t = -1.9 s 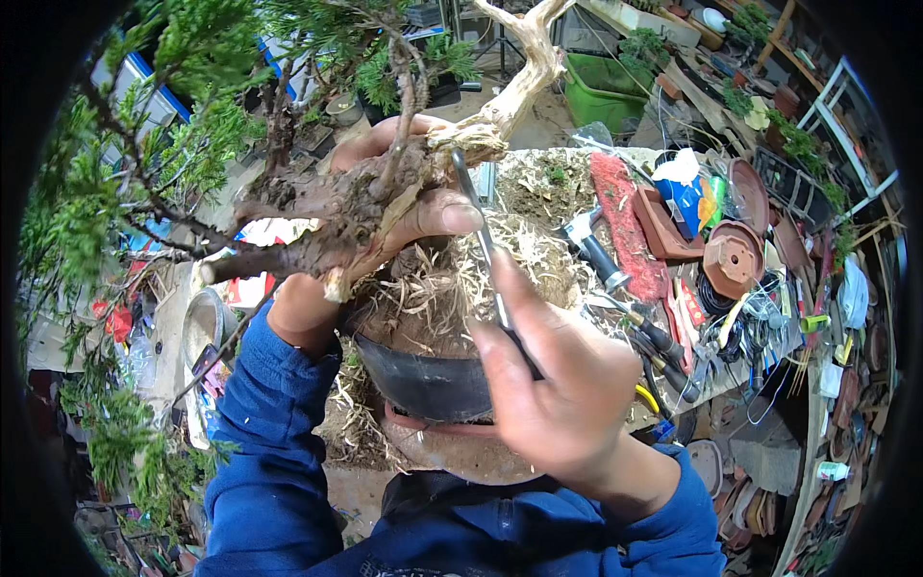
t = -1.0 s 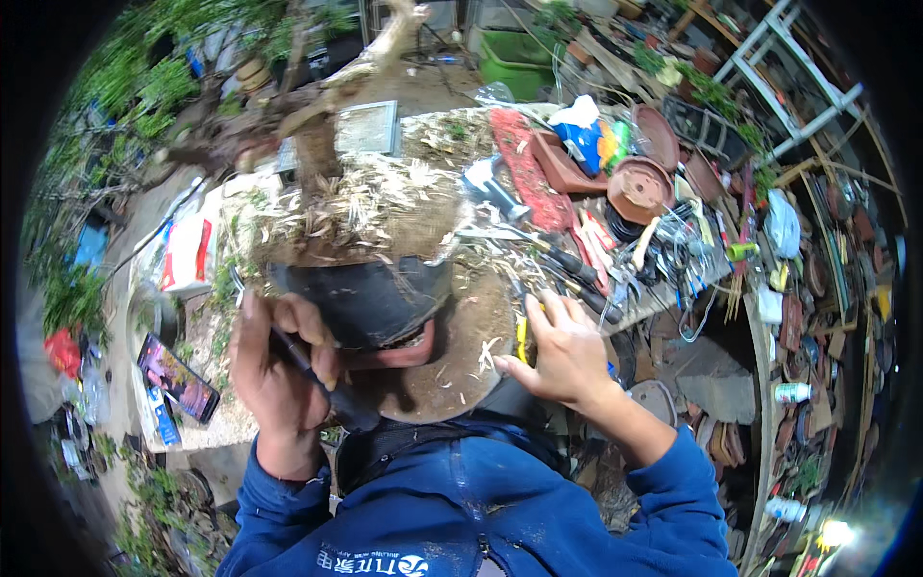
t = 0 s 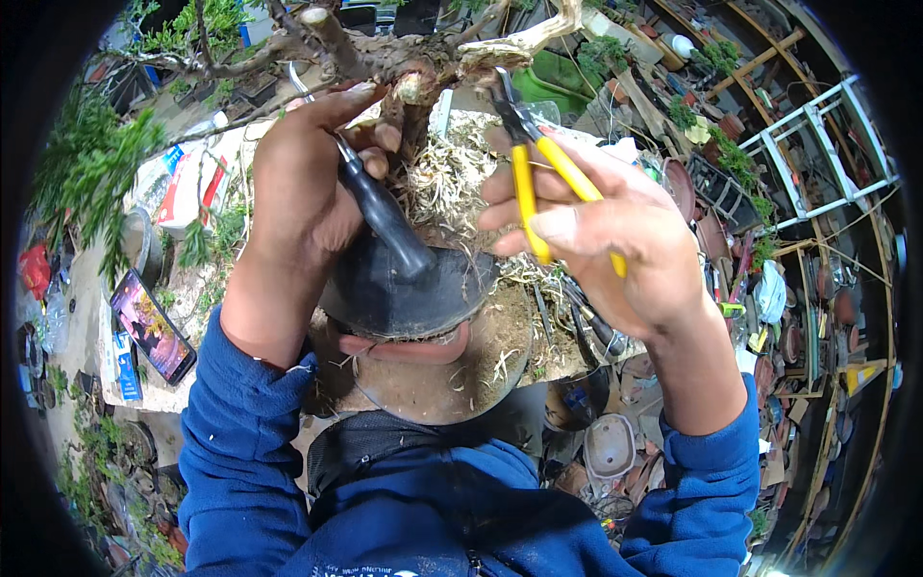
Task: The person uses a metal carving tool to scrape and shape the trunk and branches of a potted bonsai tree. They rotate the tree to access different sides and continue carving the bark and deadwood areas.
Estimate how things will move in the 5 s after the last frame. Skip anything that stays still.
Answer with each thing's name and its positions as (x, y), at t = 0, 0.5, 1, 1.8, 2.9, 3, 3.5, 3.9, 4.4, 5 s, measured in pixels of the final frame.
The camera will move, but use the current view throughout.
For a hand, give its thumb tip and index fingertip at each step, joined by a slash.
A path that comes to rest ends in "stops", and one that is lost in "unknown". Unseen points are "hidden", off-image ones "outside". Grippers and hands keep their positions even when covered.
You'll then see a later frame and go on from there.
bonsai tree in black pot: (411, 137) (412, 138) (416, 130) (421, 128) (426, 140) (420, 144) (429, 128) stops
black-handled metal carving tool: (361, 180) (369, 199) (378, 201) (391, 194) (403, 204) (411, 218) (390, 199) (379, 195) stops
yellow-handled pliers: (541, 162) (538, 140) (644, 109) (577, 86) (524, 53) (566, 73) (582, 64) hidden hidden hidden
left hand: (347, 96)/(368, 89) (355, 103)/(378, 106) (349, 126)/(378, 118) (373, 123)/(410, 112) (396, 101)/(404, 94) (394, 105)/(407, 101) (393, 106)/(404, 105) (386, 111)/(401, 110) (391, 108)/(394, 102) (390, 105)/(398, 112)
right hand: (549, 219)/(502, 154) (554, 181)/(498, 149) (658, 165)/(602, 68) (597, 137)/(549, 60) (619, 86)/(584, 62) (619, 65)/(565, 30) (639, 93)/(613, 67) (609, 77)/(602, 74) (603, 73)/(595, 82) (647, 83)/(650, 93)

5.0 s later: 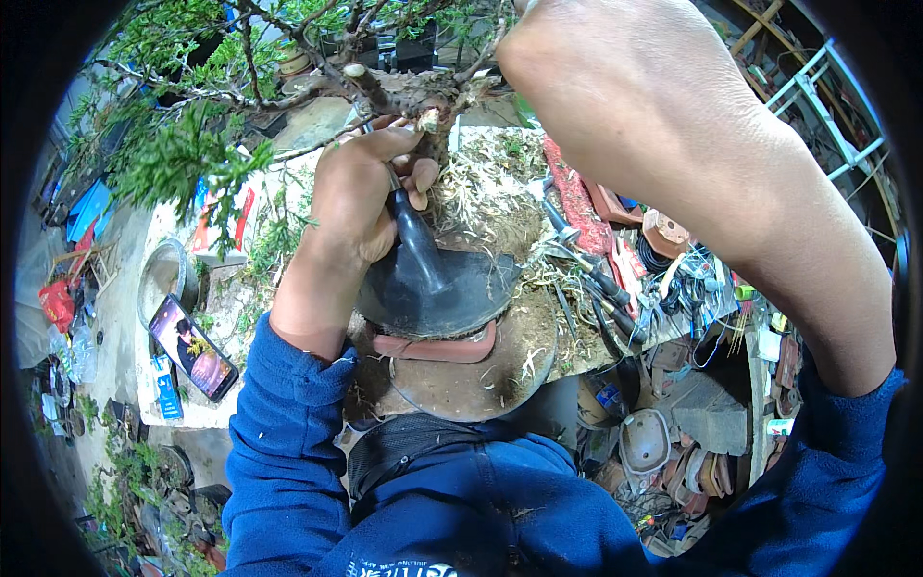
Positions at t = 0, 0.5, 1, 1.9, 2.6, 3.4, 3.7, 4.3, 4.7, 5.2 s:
bonsai tree in black pot: (436, 151) (438, 153) (440, 155) (429, 154) (417, 161) (417, 174) (449, 141) (429, 125) (446, 101) (433, 115)
black-handled metal carving tool: (404, 209) (402, 208) (404, 207) (389, 206) (371, 227) (356, 263) (442, 314) (590, 247) (521, 219) (514, 201)
yellow-handled pliers: hidden hidden hidden (613, 86) (518, 142) (579, 257) (599, 247) stops
left hand: (404, 131)/(412, 137) (401, 130)/(421, 130) (406, 127)/(418, 123) (394, 129)/(398, 121) (374, 127)/(389, 128) (307, 160)/(330, 152) (502, 276)/(521, 260) (441, 209)/(388, 127) (482, 158)/(456, 76) (492, 147)/(451, 102)
right hand: (614, 90)/(621, 98) (571, 104)/(581, 107) (567, 108)/(573, 110) (603, 76)/(553, 60) (530, 159)/(525, 110) (570, 268)/(579, 233) (511, 379)/(506, 332) (646, 277)/(565, 269) (532, 252)/(498, 198) (534, 219)/(483, 180)

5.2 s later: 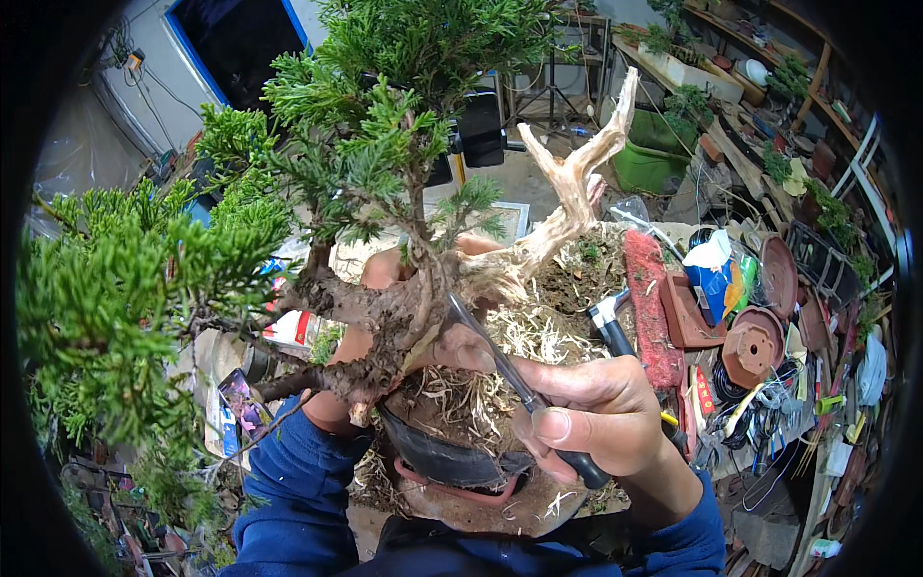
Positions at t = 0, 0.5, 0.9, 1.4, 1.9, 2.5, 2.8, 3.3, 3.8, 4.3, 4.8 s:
bonsai tree in black pot: (411, 332) (416, 332) (419, 328) (433, 353) (396, 354) (399, 350) (397, 350) (410, 348) (388, 346) (426, 358) (387, 354)
black-handled metal carving tool: (528, 397) (535, 396) (538, 393) (509, 347) (490, 415) (518, 398) (511, 403) (481, 402) (555, 426) (633, 459) (522, 415)
left hand: (500, 345)/(482, 245) (494, 358)/(464, 244) (503, 344)/(473, 262) (512, 371)/(477, 247) (471, 343)/(451, 235) (483, 333)/(458, 241) (484, 331)/(450, 246) (474, 331)/(446, 243) (457, 351)/(442, 234) (474, 336)/(448, 261) (465, 389)/(452, 251)
right hand: (544, 423)/(500, 364) (553, 425)/(511, 364) (535, 425)/(514, 372) (540, 447)/(528, 366) (471, 448)/(461, 408) (513, 412)/(467, 384) (503, 422)/(458, 380) (456, 426)/(474, 367) (541, 453)/(513, 364) (624, 485)/(608, 432) (545, 435)/(494, 368)

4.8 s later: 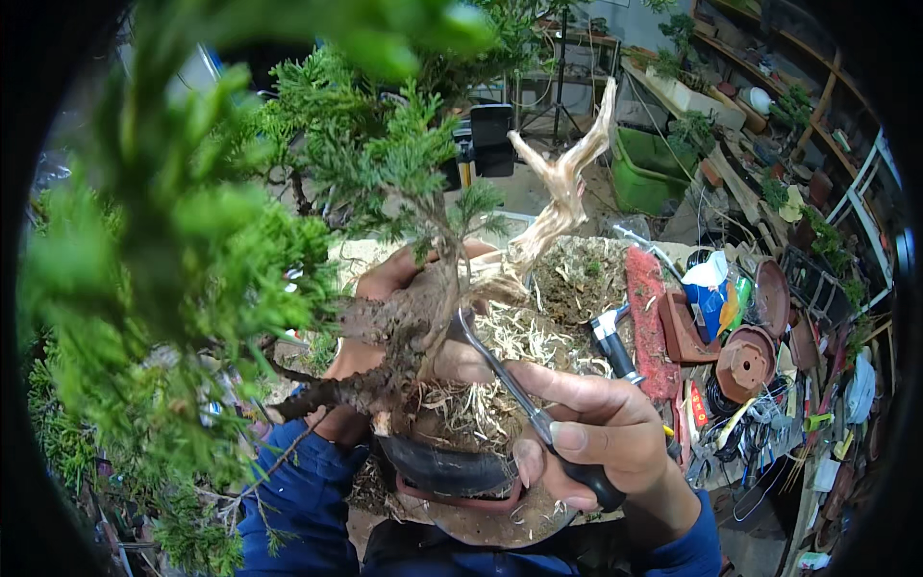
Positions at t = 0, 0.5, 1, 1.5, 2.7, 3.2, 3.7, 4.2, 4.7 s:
bonsai tree in black pot: (418, 346) (414, 327) (413, 323) (404, 318) (409, 316) (413, 314) (420, 309) stops
black-handled metal carving tool: (537, 415) (555, 407) (530, 419) (569, 396) (502, 413) (507, 423) (531, 417) (538, 403) (531, 400)
left hand: (490, 385)/(472, 254) (495, 352)/(457, 231) (489, 367)/(457, 213) (490, 341)/(452, 218) (500, 295)/(481, 234) (524, 305)/(488, 213) (501, 329)/(470, 203) (508, 322)/(475, 212) (515, 316)/(472, 214)
right hand: (560, 435)/(510, 369) (579, 422)/(529, 357) (541, 448)/(518, 373) (596, 396)/(531, 345) (502, 432)/(508, 375) (496, 445)/(524, 383) (539, 450)/(522, 381) (541, 434)/(526, 373) (530, 431)/(532, 375)

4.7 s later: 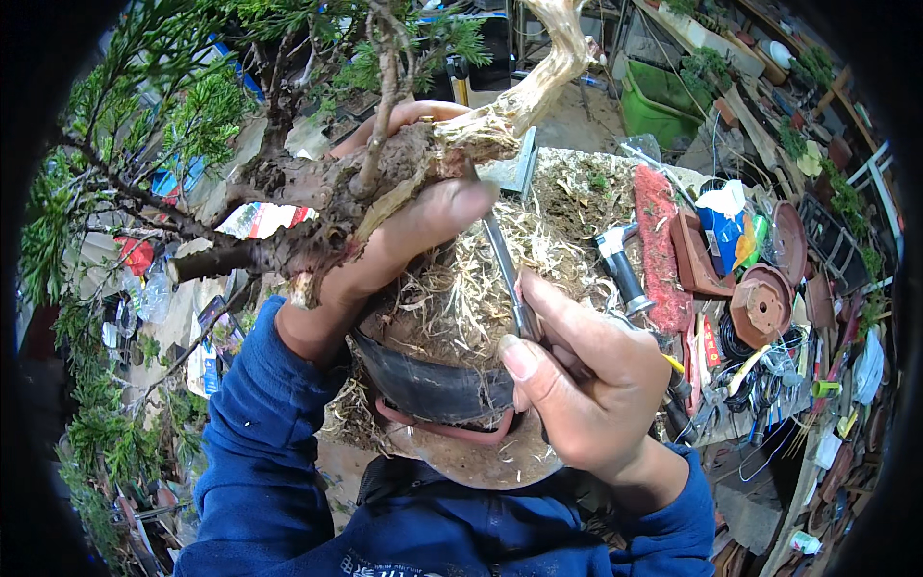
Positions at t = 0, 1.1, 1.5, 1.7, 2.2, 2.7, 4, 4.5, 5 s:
bonsai tree in black pot: (387, 195) (389, 191) (392, 181) (384, 185) (373, 193) (381, 189) (425, 196) (423, 187) (416, 190)
black-handled metal carving tool: (521, 310) (554, 297) (545, 292) (538, 295) (549, 299) (510, 303) (556, 298) (556, 286) (558, 283)
left hand: (496, 201)/(450, 101) (470, 233)/(440, 86) (471, 231)/(433, 81) (471, 213)/(435, 80) (468, 206)/(439, 92) (456, 221)/(427, 89) (521, 238)/(480, 107) (528, 187)/(488, 112) (518, 185)/(488, 122)
right hand: (519, 349)/(521, 279) (550, 329)/(545, 251) (548, 328)/(544, 248) (542, 324)/(534, 246) (543, 314)/(523, 244) (500, 324)/(495, 241) (541, 330)/(524, 240) (541, 310)/(529, 220) (547, 303)/(523, 226)

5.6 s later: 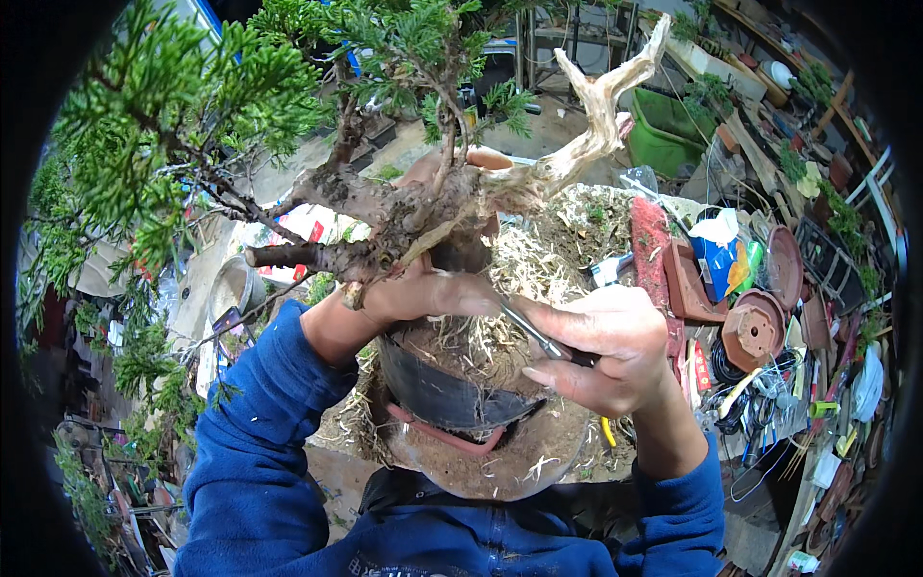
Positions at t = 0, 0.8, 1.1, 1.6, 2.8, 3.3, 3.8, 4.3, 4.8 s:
bonsai tree in black pot: (447, 245) (421, 228) (436, 275) (426, 280) (433, 288) (446, 283) (432, 240) (403, 252) (381, 276)
black-handled metal carving tool: (551, 346) (520, 357) (378, 426) (473, 358) (441, 332) (443, 360) outside outside (530, 440)
reddish-brown rectangular pot: (447, 436) (447, 436) (447, 436) (447, 436) (447, 436) (447, 436) (447, 436) (447, 436) (476, 427)
round turntable: (498, 459) (498, 459) (498, 459) (498, 459) (498, 459) (498, 459) (498, 459) (498, 459) (491, 440)
left hand: (494, 312)/(484, 150) (464, 277)/(461, 149) (481, 215)/(481, 178) (476, 209)/(476, 195) (445, 212)/(451, 198) (434, 223)/(425, 198) (454, 241)/(448, 196) (415, 211)/(386, 185) (401, 226)/(403, 219)
right hand: (537, 366)/(518, 301) (503, 370)/(503, 276) (407, 472)/(369, 384) (451, 365)/(467, 290) (401, 243)/(404, 231) (362, 279)/(393, 211) unknown

